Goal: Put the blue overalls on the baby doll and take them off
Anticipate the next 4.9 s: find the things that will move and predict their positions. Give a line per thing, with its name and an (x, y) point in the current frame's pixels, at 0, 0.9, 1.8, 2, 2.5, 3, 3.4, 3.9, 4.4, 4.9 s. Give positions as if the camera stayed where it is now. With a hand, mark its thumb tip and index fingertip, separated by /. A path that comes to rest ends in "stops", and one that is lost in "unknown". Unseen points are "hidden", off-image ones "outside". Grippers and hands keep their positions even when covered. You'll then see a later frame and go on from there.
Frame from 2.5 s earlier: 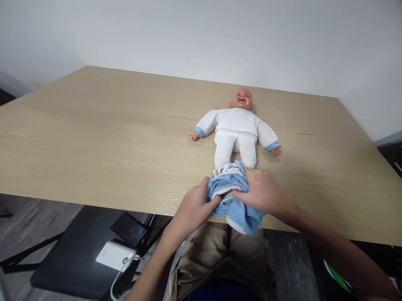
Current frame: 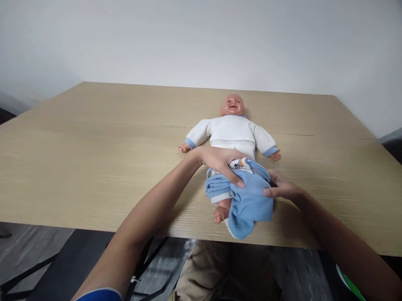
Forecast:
blue overalls: (242, 191) (245, 189) (243, 186) (247, 187) (246, 182) (244, 181) (245, 181) (248, 192) (249, 208) (248, 207)
left hand: (242, 196)/(251, 186) (239, 199)/(242, 192) (234, 200)/(244, 189) (242, 197)/(244, 190) (235, 202)/(240, 191) (236, 197)/(242, 188) (234, 200)/(242, 184) (249, 193)/(257, 183) (243, 204)/(247, 188) (238, 204)/(247, 186)
right hand: (262, 193)/(255, 187) (264, 190)/(261, 189) (261, 177)/(253, 182) (270, 200)/(250, 192) (265, 183)/(255, 184) (262, 176)/(261, 184) (254, 195)/(246, 174) (251, 200)/(254, 188) (254, 212)/(257, 206) (256, 211)/(257, 200)

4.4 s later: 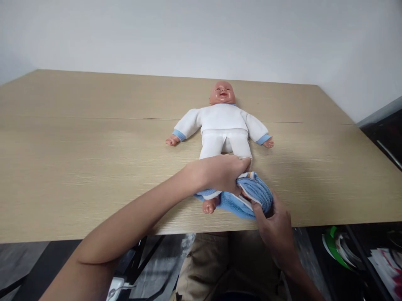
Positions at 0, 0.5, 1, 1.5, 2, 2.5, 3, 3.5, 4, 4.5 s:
baby doll: (224, 135) (225, 135) (226, 136) (225, 136) (225, 137) (225, 139) (224, 142) (223, 143) stops
blue overalls: (246, 196) (244, 195) (246, 180) (234, 179) (228, 169) (228, 168) (223, 154) (222, 155) (223, 160) (223, 160)
left hand: (239, 192)/(243, 176) (235, 193)/(243, 174) (238, 186)/(243, 174) (225, 191)/(222, 169) (209, 159)/(204, 162) (208, 150)/(205, 155) (210, 127)/(203, 130) (214, 122)/(207, 130) (204, 130)/(201, 136) (205, 128)/(201, 137)
right hand: (251, 200)/(253, 194) (253, 199)/(253, 188) (258, 189)/(260, 174) (260, 177)/(261, 174) (247, 148)/(247, 153) (246, 147)/(247, 154) (242, 126)/(242, 132) (236, 130)/(241, 135) (241, 133)/(236, 136) (244, 132)/(240, 134)

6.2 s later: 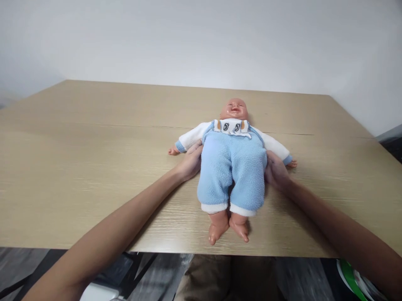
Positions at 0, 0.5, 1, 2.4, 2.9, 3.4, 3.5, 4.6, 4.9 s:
right hand: (257, 149)/(253, 152) (255, 145)/(246, 146) (259, 150)/(258, 150) (257, 150)/(259, 153) (259, 154)/(263, 154) (260, 156)/(259, 150) (261, 155)/(261, 150) (203, 133)/(199, 129) (193, 134)/(194, 130)

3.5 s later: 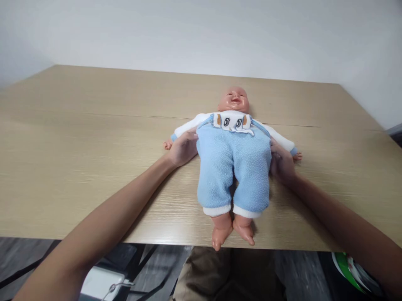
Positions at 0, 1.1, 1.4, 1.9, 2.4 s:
blue overalls: (234, 160) (232, 165) stops
left hand: (201, 134)/(198, 137) (196, 127)/(198, 128) (197, 129)/(200, 130) (200, 145)/(200, 137) (188, 128)/(190, 128)
right hand: (265, 149)/(265, 144) (203, 124)/(199, 120) (193, 126)/(194, 121) (216, 116)/(205, 110) (208, 123)/(203, 119)

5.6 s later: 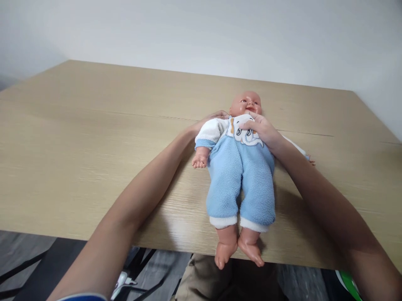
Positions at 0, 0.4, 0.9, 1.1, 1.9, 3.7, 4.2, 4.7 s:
right hand: (237, 127)/(240, 122) (237, 127)/(239, 120) (238, 126)/(239, 120) (239, 124)/(241, 120) (286, 164)/(291, 147) (277, 130)/(274, 140) unknown

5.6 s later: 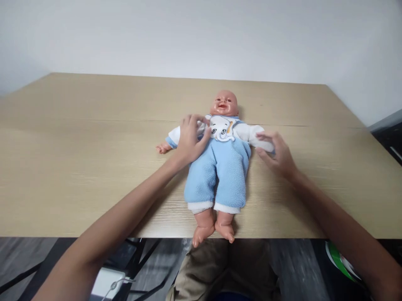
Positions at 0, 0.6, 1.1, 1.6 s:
left hand: (212, 128)/(207, 124) (195, 136)/(193, 146) (197, 135)/(194, 136) (245, 136)/(243, 123)
right hand: (256, 148)/(256, 136) (246, 137)/(251, 142) (247, 142)/(250, 133) (259, 146)/(267, 127)

